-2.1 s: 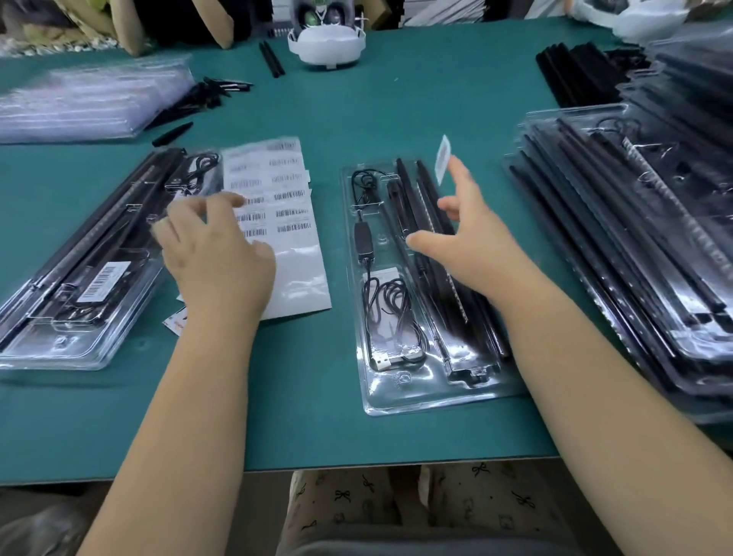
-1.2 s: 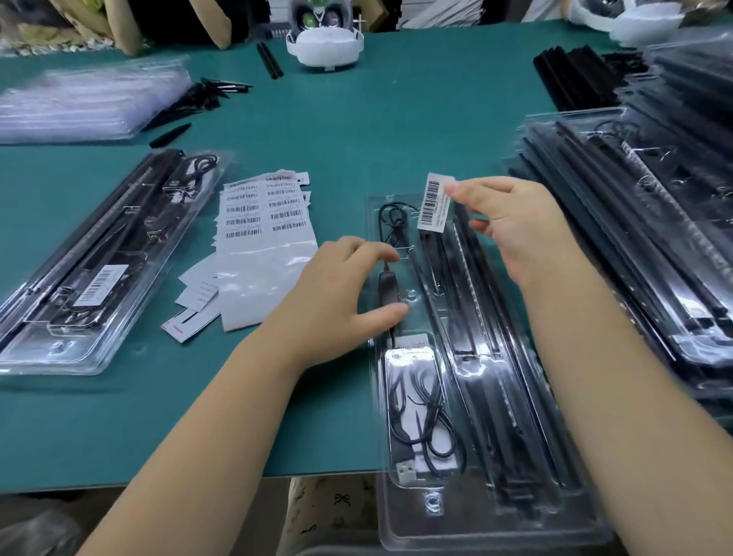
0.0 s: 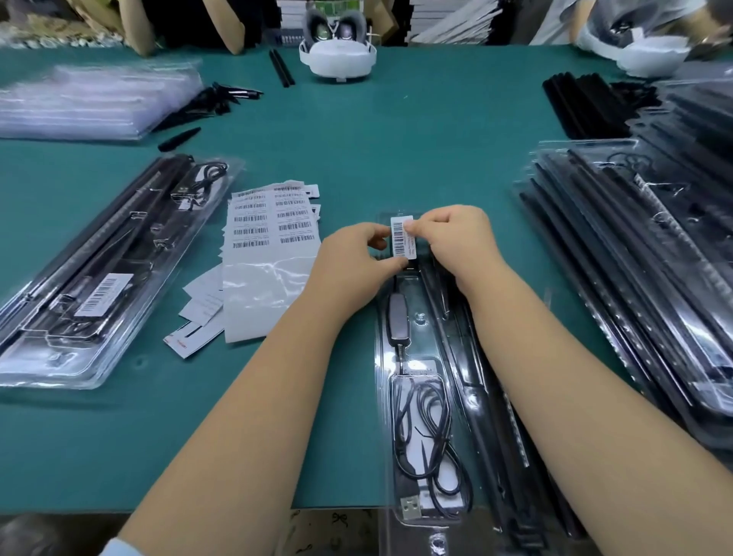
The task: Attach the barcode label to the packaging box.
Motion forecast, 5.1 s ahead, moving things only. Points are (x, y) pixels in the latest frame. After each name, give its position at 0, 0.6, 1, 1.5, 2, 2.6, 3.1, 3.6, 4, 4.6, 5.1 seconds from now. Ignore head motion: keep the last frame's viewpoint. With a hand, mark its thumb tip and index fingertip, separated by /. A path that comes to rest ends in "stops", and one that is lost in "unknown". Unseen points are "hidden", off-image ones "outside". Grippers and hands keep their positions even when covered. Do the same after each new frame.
white barcode label: (403, 237) (404, 242) (404, 244) (403, 245) (410, 248) (406, 246) (402, 245) (402, 245) (402, 245) (417, 213) (404, 179)
clear blister package with black rods and paper insert: (458, 384) (458, 384) (458, 384) (458, 384) (458, 384) (458, 384) (458, 384) (458, 384) (458, 384) (473, 355) (438, 318)
left hand: (406, 255)/(397, 229) (406, 255)/(398, 230) (404, 254)/(400, 250) (405, 254)/(397, 235) (444, 276)/(412, 227) (446, 274)/(406, 226) (420, 259)/(397, 273) (402, 257)/(372, 273) (393, 246)/(387, 244) (399, 250)/(367, 210) (415, 242)/(420, 242)
right hand: (401, 222)/(412, 241) (405, 230)/(417, 247) (408, 234)/(412, 249) (426, 220)/(411, 217) (441, 207)/(424, 204) (442, 206)/(425, 205) (441, 203)/(432, 204) (480, 248)/(497, 257) (489, 242)/(484, 222) (517, 239)/(513, 239) (492, 242)/(492, 244)

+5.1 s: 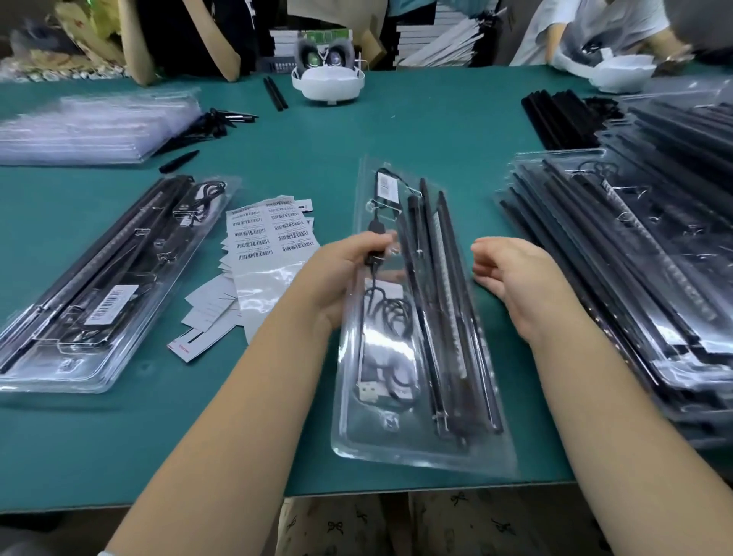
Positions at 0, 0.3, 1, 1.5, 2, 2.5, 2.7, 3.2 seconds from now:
white barcode label: (387, 188) (324, 153) (414, 152) (312, 135) (214, 157) (278, 317) (256, 328) (101, 260)
clear blister package with black rods and paper insert: (420, 310) (398, 262) (440, 236) (410, 252) (345, 231) (341, 283) (308, 297) (48, 243)
left hand: (400, 245)/(405, 246) (350, 205)/(363, 207) (407, 256)/(408, 268) (279, 193)/(350, 208) (187, 145)/(254, 152) (135, 258)/(230, 263) (184, 323)/(191, 339) (0, 278)/(39, 266)
right hand: (473, 244)/(473, 246) (440, 266)/(423, 279) (462, 243)/(457, 248) (468, 262)/(443, 264) (519, 199)/(428, 235) (531, 217)/(497, 195) (490, 220)/(458, 211) (130, 300)/(182, 236)

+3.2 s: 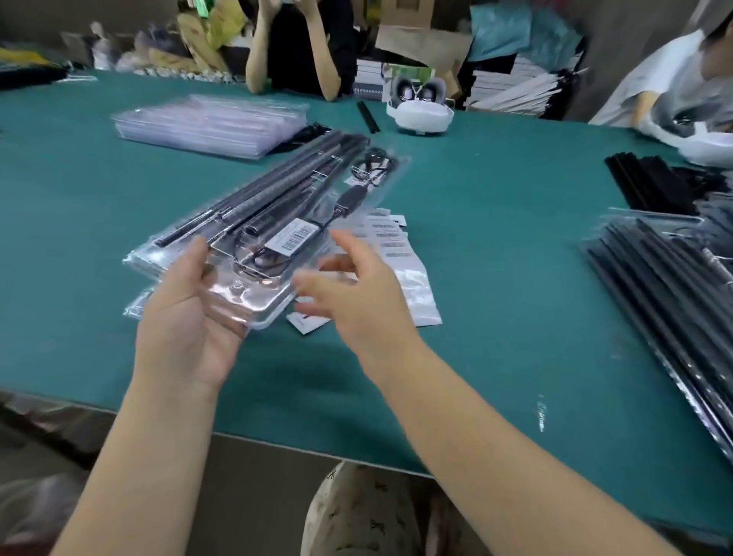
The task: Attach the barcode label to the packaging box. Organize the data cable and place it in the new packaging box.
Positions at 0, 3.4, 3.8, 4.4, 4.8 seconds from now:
white barcode label: (291, 236) (253, 259) stops
clear blister package with black rods and paper insert: (281, 216) (253, 240) stops
clear blister package with black rods: hidden (703, 263) (667, 270) (654, 300) (655, 300)
left hand: (209, 236)/(234, 231) (598, 328)/(607, 294) (587, 321)/(599, 296) (583, 333)/(587, 319) (587, 338)/(589, 318)

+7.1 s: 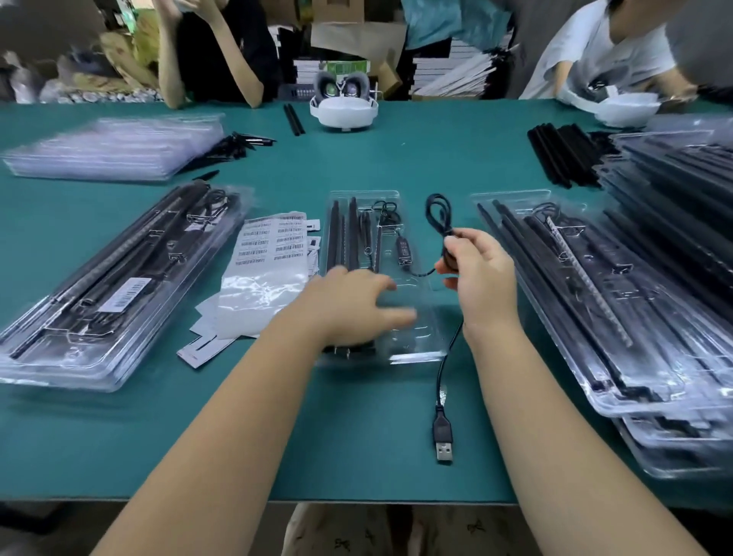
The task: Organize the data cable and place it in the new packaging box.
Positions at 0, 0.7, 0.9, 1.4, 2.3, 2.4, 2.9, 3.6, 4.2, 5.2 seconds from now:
clear blister package with black rods: (369, 266) (351, 293) stops
black USB data cable: (447, 243) (339, 284) (353, 297) (353, 294) (376, 289) (387, 290) (383, 291) (390, 283) (389, 282) (383, 269)
left hand: (417, 304)/(392, 286) (378, 273)/(359, 289) (387, 302)/(391, 302) (387, 260)/(382, 257) (416, 237)/(398, 268) (429, 218)/(408, 266) (375, 219)/(387, 261) (385, 222)/(393, 258) (399, 224)/(397, 261) (402, 237)/(398, 254)
right hand: (450, 237)/(446, 232) (421, 274)/(410, 270) (414, 284)/(407, 285) (405, 272)/(404, 277) (417, 247)/(413, 256) (417, 249)/(419, 258) (405, 286)/(403, 282) (369, 381)/(415, 403) (440, 291)/(444, 313) (450, 254)/(435, 246)

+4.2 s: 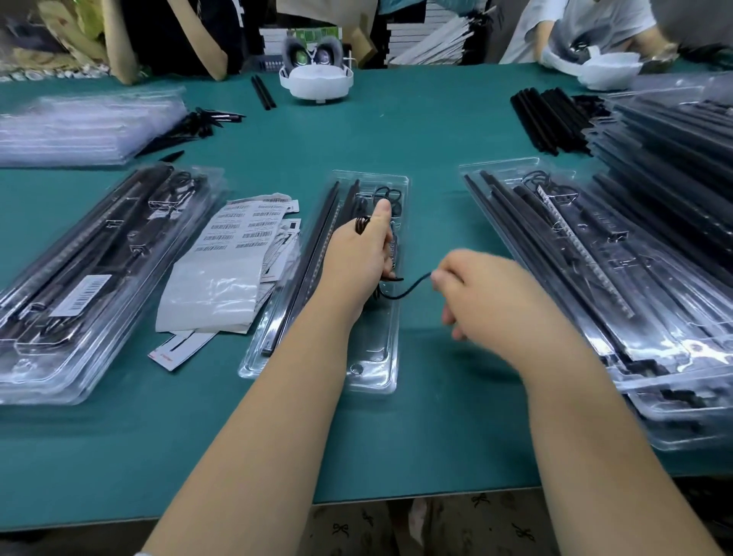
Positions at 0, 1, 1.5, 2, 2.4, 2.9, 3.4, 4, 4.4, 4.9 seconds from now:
black USB data cable: (378, 264) (371, 250) (375, 255) (378, 257) (381, 240) (384, 250) (385, 267) (397, 258) (412, 231) (417, 241)
left hand: (386, 200)/(386, 241) (390, 214)/(387, 233) (407, 219)/(409, 232) (404, 213)/(412, 232) (413, 232)/(416, 235) (398, 202)/(382, 243) (381, 207)/(396, 235) (401, 206)/(417, 233) (435, 228)/(435, 250) (412, 214)/(433, 232)
right hand: (433, 271)/(438, 293) (441, 230)/(425, 223) (432, 217)/(408, 222) (400, 222)/(405, 229) (425, 217)/(413, 205) (400, 246)/(394, 232) (378, 255)/(393, 243) (368, 277)/(375, 276) (393, 263)/(389, 264) (389, 257)/(401, 272)

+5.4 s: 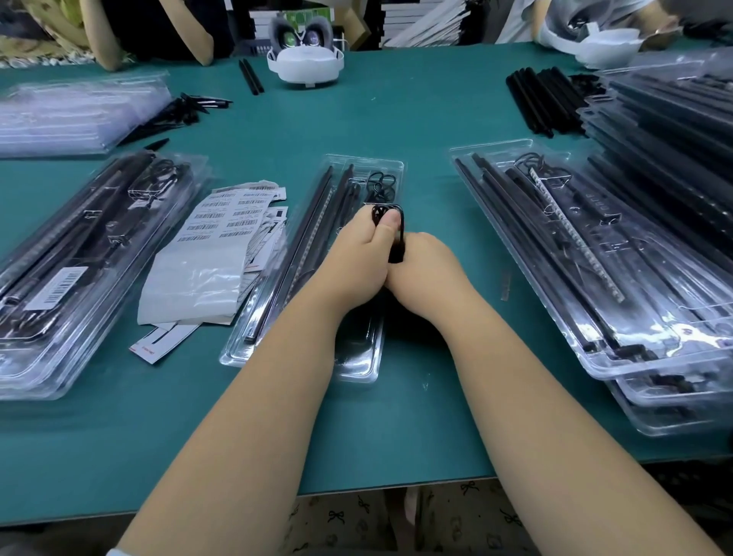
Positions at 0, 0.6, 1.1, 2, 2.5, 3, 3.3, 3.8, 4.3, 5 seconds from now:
clear blister package with black rods: (317, 266) (317, 266) (317, 266) (317, 266) (336, 259) (331, 255) (331, 256) (330, 253) (323, 250) (323, 251)
black USB data cable: (393, 235) (386, 238) (385, 244) (395, 241) (420, 242) (408, 247) (385, 248) (383, 253) (374, 274) (372, 290)
left hand: (390, 209)/(401, 226) (408, 210)/(393, 238) (379, 195)/(398, 232) (378, 197)/(389, 198) (382, 400)/(366, 276) (342, 288)/(365, 247) (338, 282)/(363, 245) (339, 282)/(360, 241) (343, 279)/(363, 238) (356, 286)/(370, 245)
right hand: (381, 257)/(385, 265) (370, 267)/(391, 222) (367, 268)/(389, 202) (381, 245)/(377, 242) (412, 238)/(414, 238) (408, 245)/(404, 242) (385, 245)/(383, 264) (377, 253)/(374, 227) (368, 273)/(375, 267) (357, 300)/(363, 301)

